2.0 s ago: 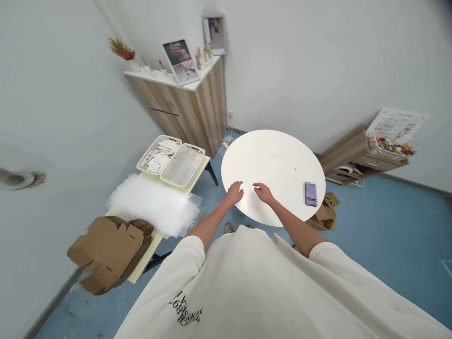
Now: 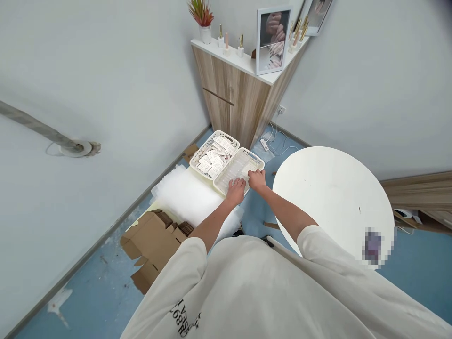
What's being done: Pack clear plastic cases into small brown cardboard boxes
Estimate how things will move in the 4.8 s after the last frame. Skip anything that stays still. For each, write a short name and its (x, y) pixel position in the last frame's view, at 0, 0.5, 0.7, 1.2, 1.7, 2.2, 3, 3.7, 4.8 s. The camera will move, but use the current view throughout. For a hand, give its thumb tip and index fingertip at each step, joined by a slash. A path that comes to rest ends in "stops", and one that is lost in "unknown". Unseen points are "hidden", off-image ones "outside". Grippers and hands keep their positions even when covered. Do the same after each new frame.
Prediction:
clear plastic case: (247, 171) (252, 171) (264, 171) (305, 199) (325, 223) (322, 222) (321, 226) (321, 224) (322, 222)
left hand: (242, 192)/(248, 181) (242, 190)/(248, 181) (252, 184)/(256, 175) (305, 201)/(309, 193) (326, 221)/(328, 220) (321, 225)/(321, 221) (319, 229)/(326, 222) (326, 230)/(323, 227) (323, 230)/(322, 217)
right hand: (249, 179)/(247, 177) (255, 174)/(253, 170) (270, 174)/(270, 168) (314, 207)/(314, 197) (336, 229)/(334, 225) (332, 230)/(326, 227) (327, 237)/(325, 229) (332, 233)/(327, 233) (336, 229)/(331, 224)

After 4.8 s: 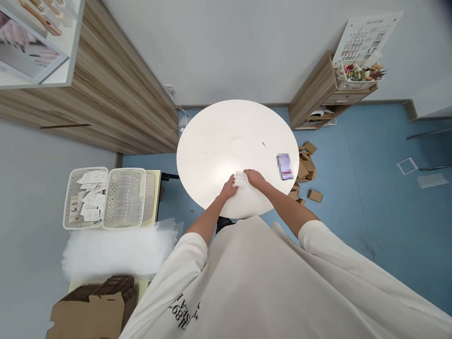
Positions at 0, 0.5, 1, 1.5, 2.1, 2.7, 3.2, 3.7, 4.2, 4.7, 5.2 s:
small white card of press-on nails: hidden hidden hidden hidden hidden (69, 216) (55, 201) (158, 181) (222, 184) (240, 188) (241, 187)
left hand: (239, 186)/(236, 175) (237, 190)/(235, 178) (220, 187)/(217, 179) (167, 197)/(166, 190) (96, 205)/(98, 199) (94, 205)/(95, 199) (80, 196)/(78, 190) (160, 176)/(161, 176) (221, 183)/(216, 177) (232, 188)/(231, 181) (235, 194)/(234, 186)
right hand: (247, 178)/(244, 176) (250, 184)/(247, 178) (241, 176)/(236, 173) (189, 181)/(184, 181) (119, 198)/(114, 200) (109, 200)/(106, 202) (108, 193)/(107, 190) (173, 176)/(172, 175) (232, 185)/(227, 181) (248, 188)/(247, 183) (248, 191)/(247, 187)

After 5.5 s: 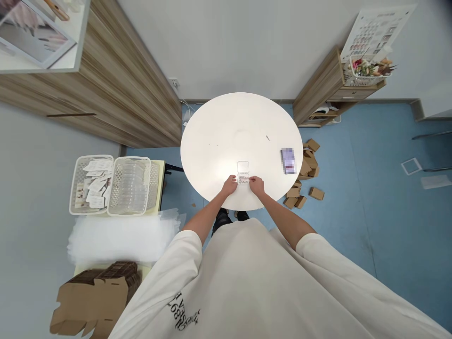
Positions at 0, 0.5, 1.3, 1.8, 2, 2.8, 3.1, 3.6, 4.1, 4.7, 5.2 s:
clear plastic case: (243, 173) (243, 173) (240, 177) (239, 177) (239, 178) (239, 177) (210, 169) stops
small white card of press-on nails: (243, 180) (241, 180) (241, 180) (239, 178) (239, 179) (239, 177) (210, 169) stops
left hand: (237, 185)/(236, 177) (239, 173)/(237, 165) (234, 180)/(234, 170) (233, 183)/(234, 173) (234, 189)/(234, 177) (234, 199)/(239, 187) (223, 194)/(227, 181) (204, 190)/(210, 177) (203, 201)/(208, 188) (202, 236)/(203, 222) (162, 258)/(161, 246)
right hand: (251, 182)/(249, 179) (249, 173)/(249, 166) (246, 180)/(246, 169) (246, 183)/(244, 174) (247, 188)/(245, 178) (247, 195)/(241, 182) (235, 191)/(230, 179) (217, 187)/(213, 174) (222, 199)/(220, 184) (227, 220)/(223, 209) (192, 240)/(191, 231)

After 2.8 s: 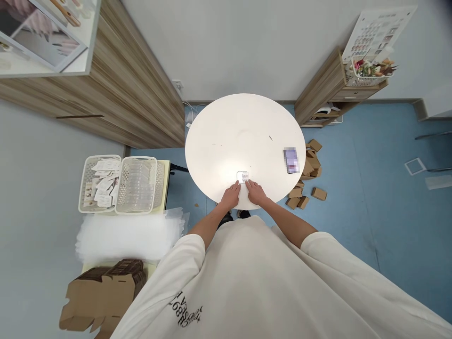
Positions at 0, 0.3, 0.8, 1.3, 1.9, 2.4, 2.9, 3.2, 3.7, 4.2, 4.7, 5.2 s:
clear plastic case: (242, 177) (214, 169) stops
small white card of press-on nails: (242, 177) (214, 169) stops
translucent white wrapping sheet: hidden hidden hidden hidden hidden hidden (88, 292) (79, 299) (85, 295) (91, 291) (170, 240) (254, 191)
left hand: (238, 198)/(243, 186) (227, 193)/(230, 181) (208, 189)/(214, 176) (207, 200)/(212, 188) (206, 235)/(207, 221) (168, 256)/(167, 244) (158, 260)/(161, 249) (152, 264)/(158, 256) (150, 269)/(155, 254) (160, 265)/(160, 249) (194, 234)/(196, 221) (238, 208)/(239, 198)
right hand: (250, 195)/(245, 182) (239, 190)/(234, 179) (221, 187)/(217, 173) (226, 198)/(223, 184) (231, 218)/(227, 208) (196, 239)/(195, 230) (176, 250)/(174, 242) (168, 251)/(168, 245) unknown

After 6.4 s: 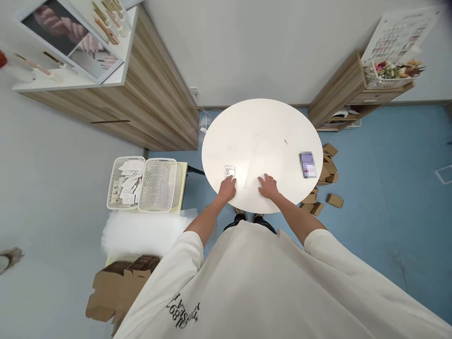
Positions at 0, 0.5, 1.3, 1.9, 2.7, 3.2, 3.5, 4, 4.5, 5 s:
clear plastic case: (230, 171) (231, 171) (273, 174) (263, 175) (263, 174) (263, 174) (261, 173) (264, 174) (263, 183) (262, 188)
small white card of press-on nails: (230, 171) (231, 171) (273, 174) (264, 175) (263, 174) (263, 174) hidden hidden hidden hidden
translucent white wrapping sheet: (249, 170) (249, 170) (249, 170) (249, 170) (267, 163) (266, 165) (265, 162) (265, 163) (266, 170) (264, 177)
left hand: (233, 188)/(236, 180) (227, 177)/(233, 166) (273, 180)/(269, 168) (258, 182)/(264, 171) (260, 180)/(261, 169) (255, 173)/(255, 168) (258, 184)/(264, 182) (258, 180)/(263, 174) (257, 189)/(261, 182) (259, 195)/(260, 188)
right hand: (258, 188)/(259, 178) (258, 191)/(258, 182) (256, 201)/(255, 188) (272, 196)/(267, 191) (272, 192)/(269, 192) (270, 176)/(271, 176) (270, 173)/(271, 173) (271, 171)/(270, 169) (268, 190)/(263, 183) (267, 192)/(263, 190)

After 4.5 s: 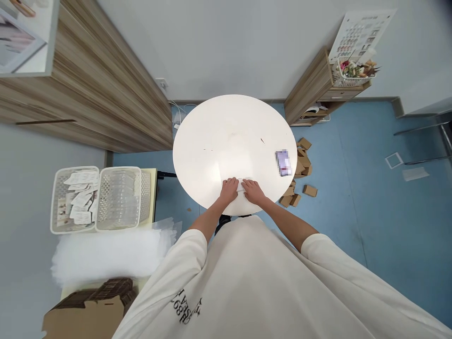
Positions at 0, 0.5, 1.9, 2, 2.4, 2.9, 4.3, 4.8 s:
left hand: (235, 192)/(239, 184) (237, 198)/(238, 190) (232, 185)/(234, 179) (232, 187)/(234, 178) (236, 191)/(243, 181) (238, 188)/(242, 176) (220, 187)/(218, 183) (225, 187)/(221, 184)
right hand: (247, 192)/(241, 185) (246, 194)/(241, 192) (242, 182)/(238, 177) (244, 182)/(241, 175) (251, 183)/(255, 180) (251, 185)/(252, 185) (238, 187)/(234, 180) (237, 188)/(234, 182)

